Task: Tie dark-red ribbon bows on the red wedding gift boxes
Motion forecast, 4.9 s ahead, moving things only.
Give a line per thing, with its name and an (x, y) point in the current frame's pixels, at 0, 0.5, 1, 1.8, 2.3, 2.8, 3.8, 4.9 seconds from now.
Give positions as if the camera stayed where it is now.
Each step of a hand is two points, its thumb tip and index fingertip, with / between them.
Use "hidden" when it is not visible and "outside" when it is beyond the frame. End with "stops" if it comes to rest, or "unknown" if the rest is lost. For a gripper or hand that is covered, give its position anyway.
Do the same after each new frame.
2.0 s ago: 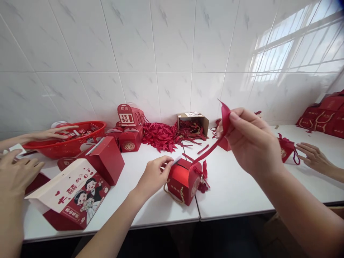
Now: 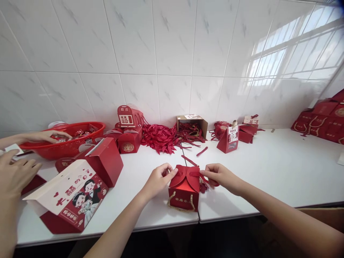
dark-red satin ribbon: (187, 173) (188, 172) (184, 168) (181, 168) (184, 165) (183, 147) (181, 174) (189, 175)
left hand: (177, 169)/(172, 176) (168, 169)/(163, 176) (165, 172)/(165, 180) (143, 140)/(142, 138) (172, 119)/(174, 118) (187, 133)/(177, 115) (135, 177)/(141, 169) (178, 178)/(183, 183)
right hand: (198, 172)/(208, 180) (212, 178)/(213, 178) (204, 171)/(200, 171) (215, 150)/(214, 148) (202, 121)/(199, 122) (188, 129)/(188, 135) (236, 175)/(240, 184) (200, 163)/(203, 172)

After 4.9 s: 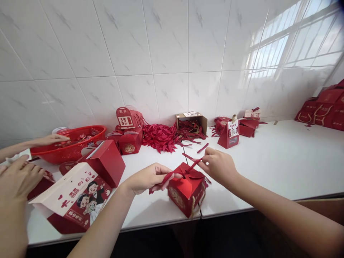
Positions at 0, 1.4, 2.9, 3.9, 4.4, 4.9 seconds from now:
red gift box with gold rope handles: (186, 189) (188, 187) (277, 130) stops
dark-red satin ribbon: (186, 173) (185, 174) (276, 124) stops
dark-red satin ribbon: hidden hidden hidden (194, 185) (217, 185) (209, 186)
red and cream gift box with bride in white: (73, 199) (73, 199) (73, 199) (73, 199) (73, 199) (81, 205)
left hand: (176, 176)/(182, 180) (171, 171)/(171, 174) (173, 167)/(172, 160) (134, 252)/(150, 196) (33, 183)/(41, 155) (68, 211)/(5, 211)
right hand: (199, 160)/(203, 169) (198, 174)/(202, 175) (228, 150)/(230, 142) (195, 142)/(193, 141) (213, 139)/(213, 134) (221, 154)/(221, 154)

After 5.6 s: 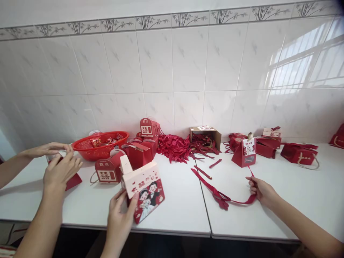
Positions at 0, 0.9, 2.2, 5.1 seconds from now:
dark-red satin ribbon: (226, 199) (218, 192) (219, 192) (221, 196)
red and cream gift box with bride in white: (145, 192) (181, 184) stops
red and cream gift box with couple in red: (126, 169) (150, 174) stops
left hand: (136, 195)/(132, 190) (147, 193)/(135, 186) (150, 194)/(135, 188) outside
right hand: (250, 178)/(248, 178) (239, 174)/(238, 180) (243, 173)/(241, 178) (234, 182)/(234, 179)

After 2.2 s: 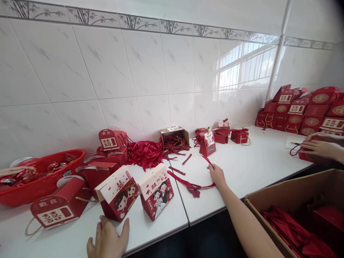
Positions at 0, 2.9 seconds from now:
left hand: (123, 217)/(102, 218) outside
right hand: (207, 164)/(207, 168) (202, 173)/(202, 170)

